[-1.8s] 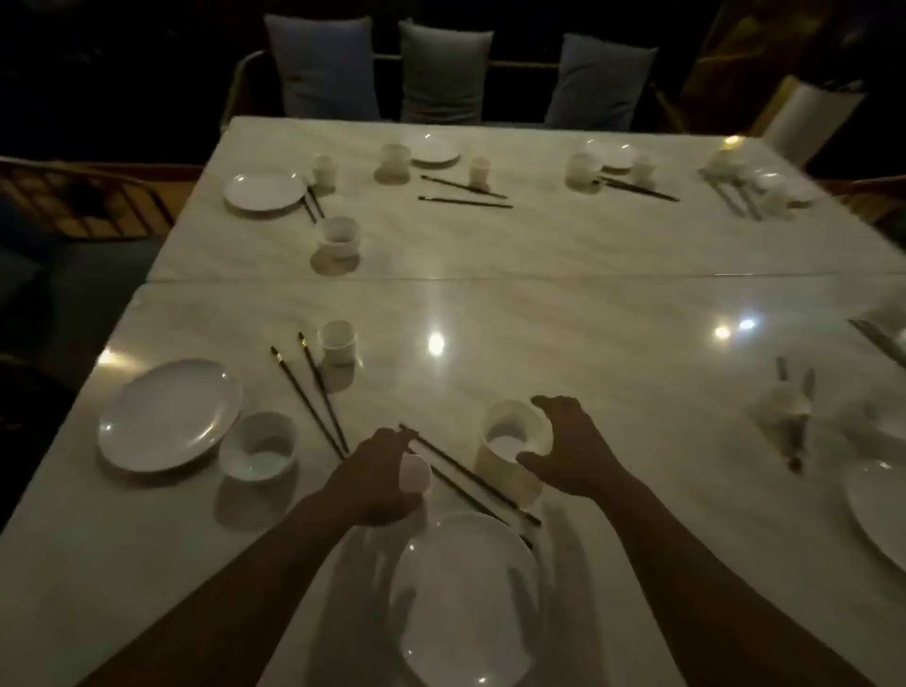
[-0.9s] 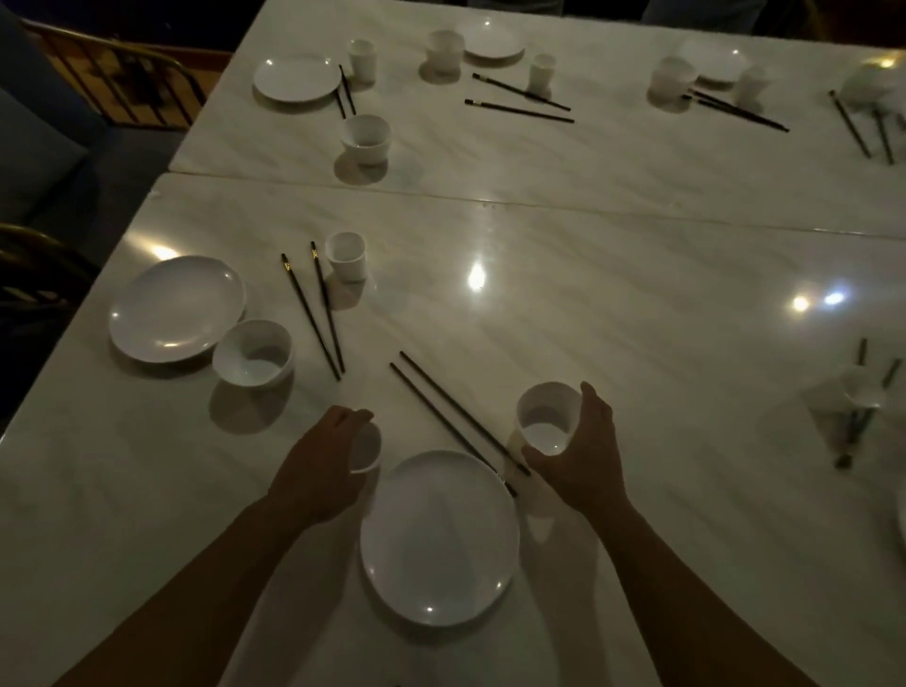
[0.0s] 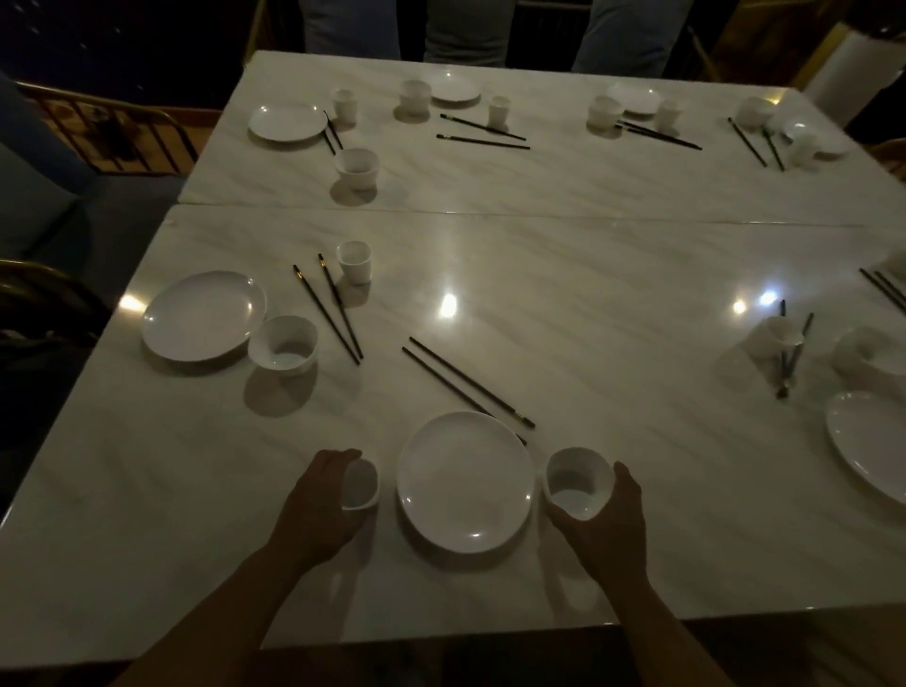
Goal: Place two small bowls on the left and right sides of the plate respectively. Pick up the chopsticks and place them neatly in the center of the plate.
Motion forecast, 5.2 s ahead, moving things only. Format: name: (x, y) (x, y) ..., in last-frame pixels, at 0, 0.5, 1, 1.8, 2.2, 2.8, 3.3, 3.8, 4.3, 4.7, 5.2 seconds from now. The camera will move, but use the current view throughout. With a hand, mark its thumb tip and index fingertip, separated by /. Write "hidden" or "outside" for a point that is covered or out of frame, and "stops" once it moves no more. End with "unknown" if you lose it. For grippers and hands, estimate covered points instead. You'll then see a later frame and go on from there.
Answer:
black chopstick with gold band: (464, 395) (464, 395) (464, 395) (464, 395) (459, 387) (411, 382) (441, 466) (455, 465) (465, 462) stops
black chopstick with gold band: (471, 382) (471, 382) (471, 382) (480, 369) (532, 355) (483, 434) (473, 467) stops
left hand: (378, 515)/(358, 459) (383, 513)/(365, 451) (393, 445)/(375, 414) (455, 379)/(445, 391) (469, 379)/(451, 397) (407, 372)/(400, 376) (446, 454)/(441, 452) (460, 452)/(456, 454) (467, 452)/(468, 455) (465, 453)/(461, 446) (466, 455)/(465, 446)
right hand: (537, 509)/(616, 465) (541, 507)/(612, 468) (569, 432)/(569, 423) (499, 377)/(496, 377) (535, 367)/(537, 365) (488, 447)/(490, 439) (476, 483)/(475, 480) (475, 483)/(474, 480) (496, 455)/(498, 448) (551, 444)/(562, 432) (544, 446)/(553, 446)

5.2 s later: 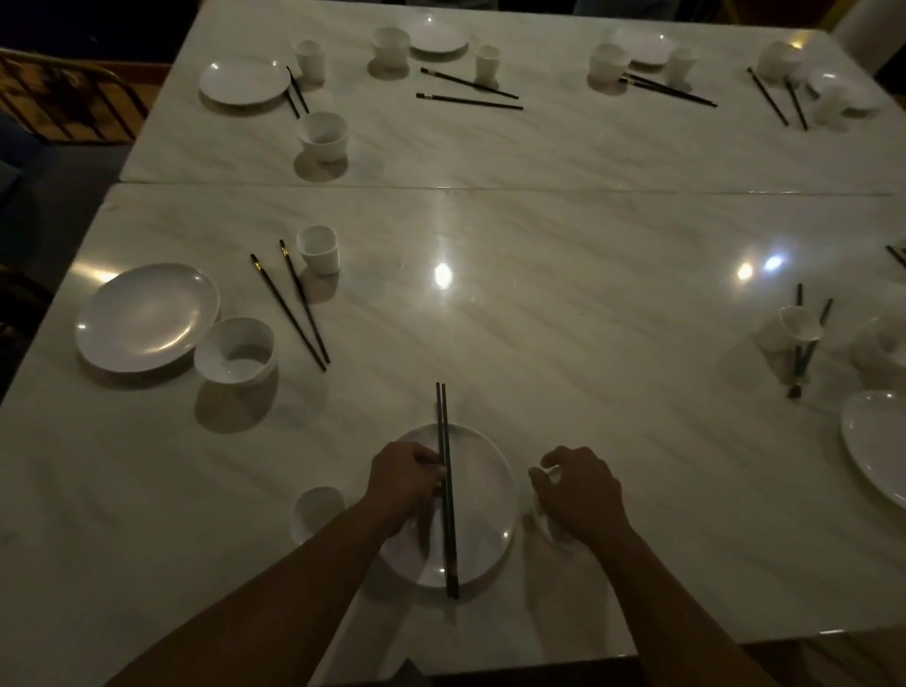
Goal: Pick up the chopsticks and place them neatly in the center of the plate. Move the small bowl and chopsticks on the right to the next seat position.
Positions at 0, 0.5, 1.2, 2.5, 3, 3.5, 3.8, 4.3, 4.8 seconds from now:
black chopstick with gold band: (443, 490) (445, 491) (445, 491) hidden hidden hidden (612, 412) stops
small white cup: (791, 329) (791, 329) (791, 329) (791, 329) (791, 329) (792, 323) (815, 379) (852, 456) (852, 465)
small white bowl: (883, 346) (883, 346) (883, 346) (883, 346) (883, 346) (881, 347) (901, 349) outside outside
left hand: (443, 476)/(441, 465) (443, 474)/(439, 462) (438, 465)/(430, 458) (772, 384)/(758, 363) (848, 347)/(798, 301) (810, 343)/(788, 301) (839, 403)/(809, 353) (872, 482)/(841, 425) (874, 493)/(839, 436)
right hand: (529, 467)/(540, 463) (531, 464)/(540, 461) (535, 459)/(547, 452) outside outside (902, 376)/(897, 310) outside outside outside

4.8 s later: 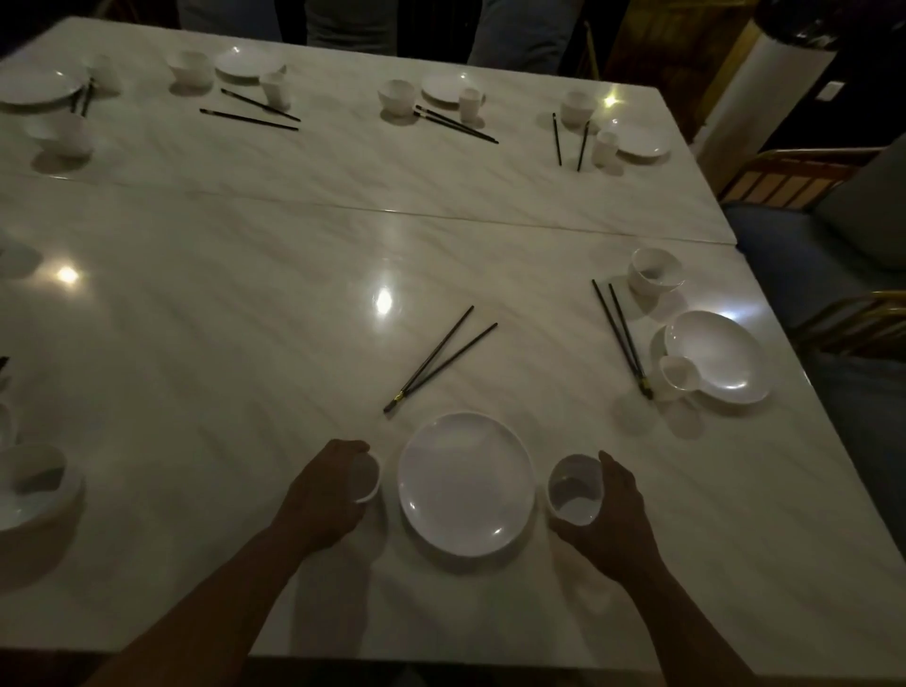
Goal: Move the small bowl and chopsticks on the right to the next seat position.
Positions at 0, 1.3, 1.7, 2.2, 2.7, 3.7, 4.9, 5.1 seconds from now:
black chopstick with gold band: (430, 358) (430, 358) (430, 358) (430, 358) (430, 358) (383, 367) (390, 428) (397, 431)
black chopstick with gold band: (442, 367) (442, 367) (442, 367) (442, 367) (445, 365) (472, 336) (476, 475) (477, 476)
left hand: (368, 508)/(363, 446) (369, 513)/(353, 449) (391, 503)/(363, 435) (366, 404)/(353, 385) (419, 354)/(410, 350) (389, 362)/(382, 359) (397, 425)/(387, 419) (404, 428)/(396, 422)
right hand: (545, 525)/(606, 453) (570, 545)/(585, 441) (548, 485)/(569, 434) (476, 377)/(472, 381) (448, 351)/(452, 368) (472, 331)/(472, 337) (475, 468)/(480, 459) (480, 467)/(484, 456)

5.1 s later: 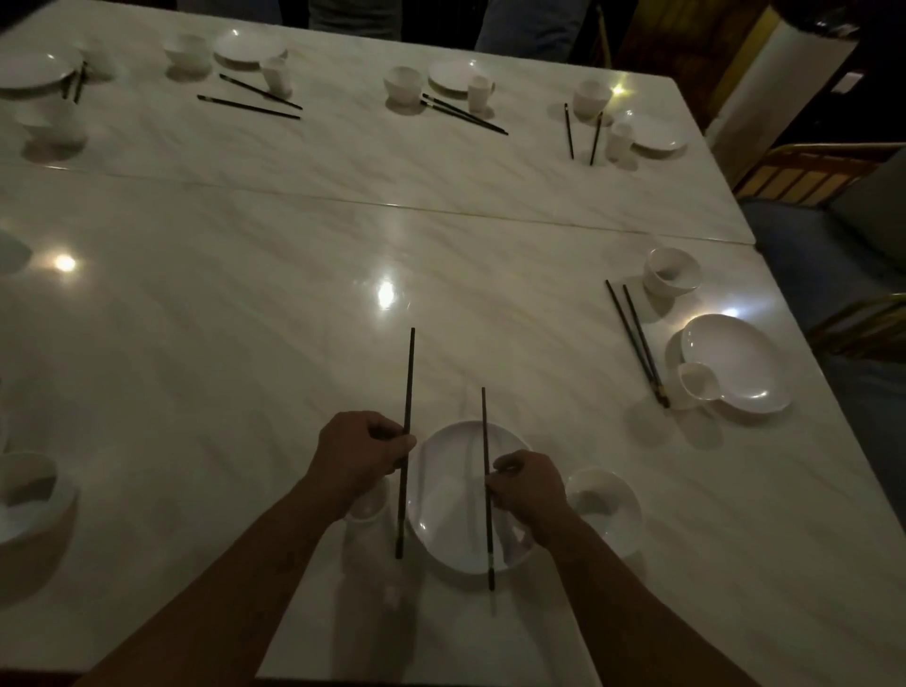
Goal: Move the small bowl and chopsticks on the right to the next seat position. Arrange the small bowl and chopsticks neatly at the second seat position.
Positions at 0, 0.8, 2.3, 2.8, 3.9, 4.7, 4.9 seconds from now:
black chopstick with gold band: (406, 443) (476, 490) (481, 489) (477, 489) (468, 486) stops
left hand: (414, 440)/(405, 434) (489, 485)/(479, 485) (497, 477)/(479, 470) (495, 476)/(476, 470) (539, 436)/(524, 431) (666, 401)/(657, 392) (709, 396)/(688, 384)
right hand: (491, 478)/(495, 467) (624, 475)/(623, 463) (621, 484)/(612, 473) (622, 482)/(613, 474) (674, 479)/(669, 473) (816, 444)/(806, 436) (834, 418)/(818, 411)

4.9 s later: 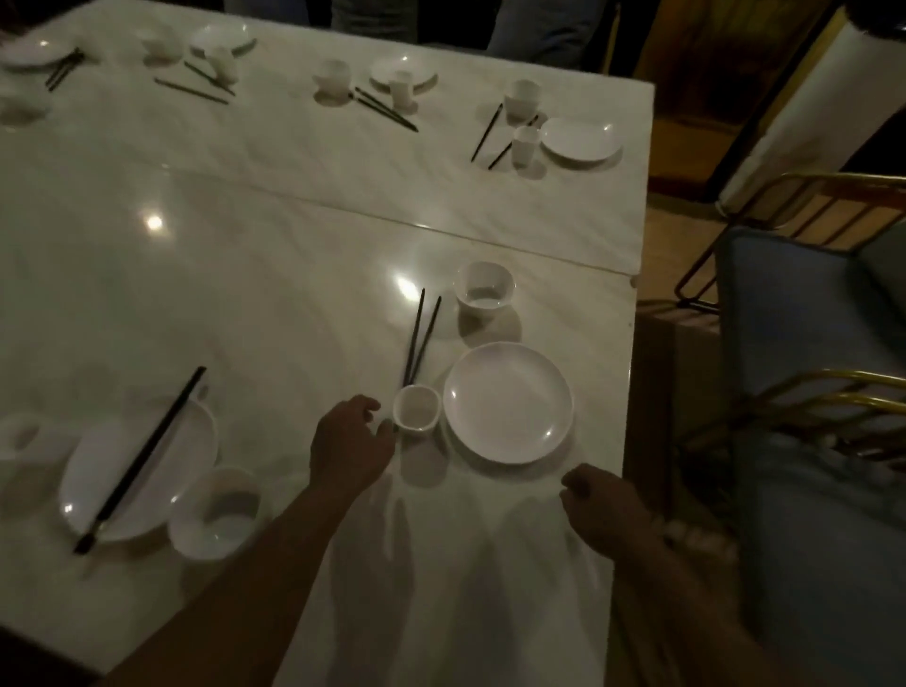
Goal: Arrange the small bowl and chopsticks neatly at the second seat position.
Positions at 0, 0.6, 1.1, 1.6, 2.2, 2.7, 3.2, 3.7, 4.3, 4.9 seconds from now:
small white cup: (416, 411) (416, 411) (422, 407) (421, 410) (459, 473) (481, 483) (491, 487) (492, 491) stops
small white bowl: (484, 289) (484, 289) (480, 291) (482, 292) (527, 305) (532, 311) (538, 313) (541, 311) stops
left hand: (393, 424)/(380, 407) (432, 447)/(386, 412) (456, 412)/(396, 376) (447, 408)/(402, 381) (498, 475)/(438, 454) (517, 487)/(461, 464) (525, 492)/(463, 466) (528, 494)/(460, 475) (407, 416)/(388, 413) (409, 359)/(397, 358)
right hand: (564, 488)/(565, 476) (564, 398)/(565, 379) (483, 321)/(467, 260) (495, 321)/(462, 262) (535, 341)/(522, 268) (543, 348)/(528, 274) (550, 350)/(535, 274) (548, 350)/(531, 272) (449, 340)/(450, 346) (421, 354)/(434, 350)

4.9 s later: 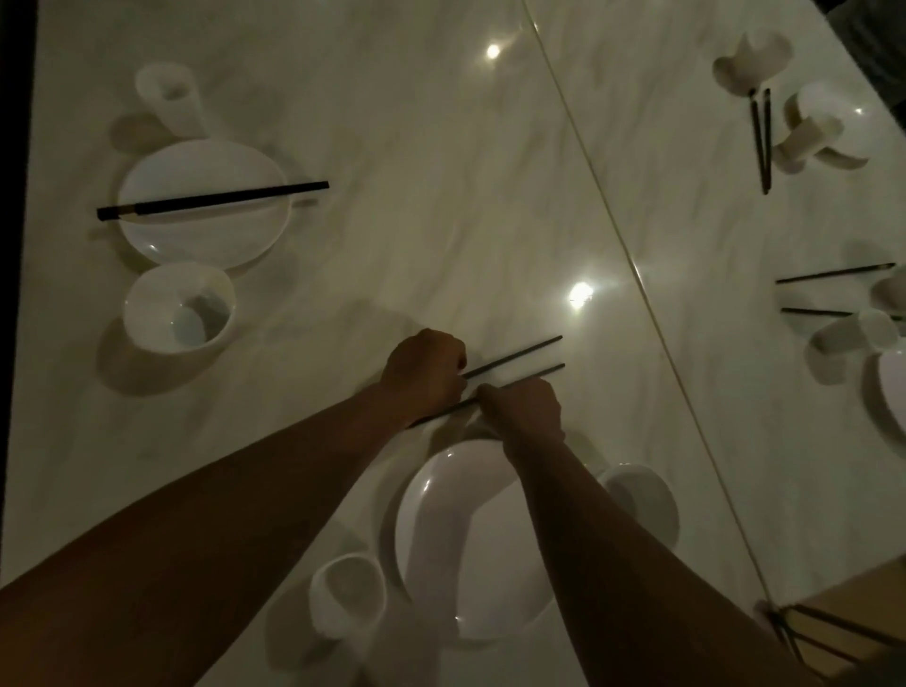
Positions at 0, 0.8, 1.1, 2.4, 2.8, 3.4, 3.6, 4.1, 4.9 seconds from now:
small white bowl: (637, 507) (637, 507) (637, 507) (637, 507) (637, 507) (631, 517) (633, 517) (638, 523) (641, 525)
black chopstick with gold band: (478, 370) (378, 390) (430, 498) (460, 565) (483, 546) (491, 541) (491, 541) (496, 542) (500, 544)
black chopstick with gold band: (481, 397) (504, 390) (501, 500) (502, 534) stops
left hand: (464, 379)/(460, 363) (385, 405)/(373, 381) (440, 512)/(422, 488) (469, 571)/(454, 546) (505, 552)/(484, 530) (488, 550)/(491, 536) (489, 552)/(491, 535) (497, 555)/(495, 537) (524, 545)/(486, 525)
right hand: (478, 390)/(493, 401) (504, 383)/(504, 369) (497, 501)/(498, 485) (486, 539)/(494, 539) (553, 489)/(550, 467) (631, 473)/(621, 456) (639, 474)/(632, 449) (644, 484)/(638, 463) (646, 488)/(638, 468)

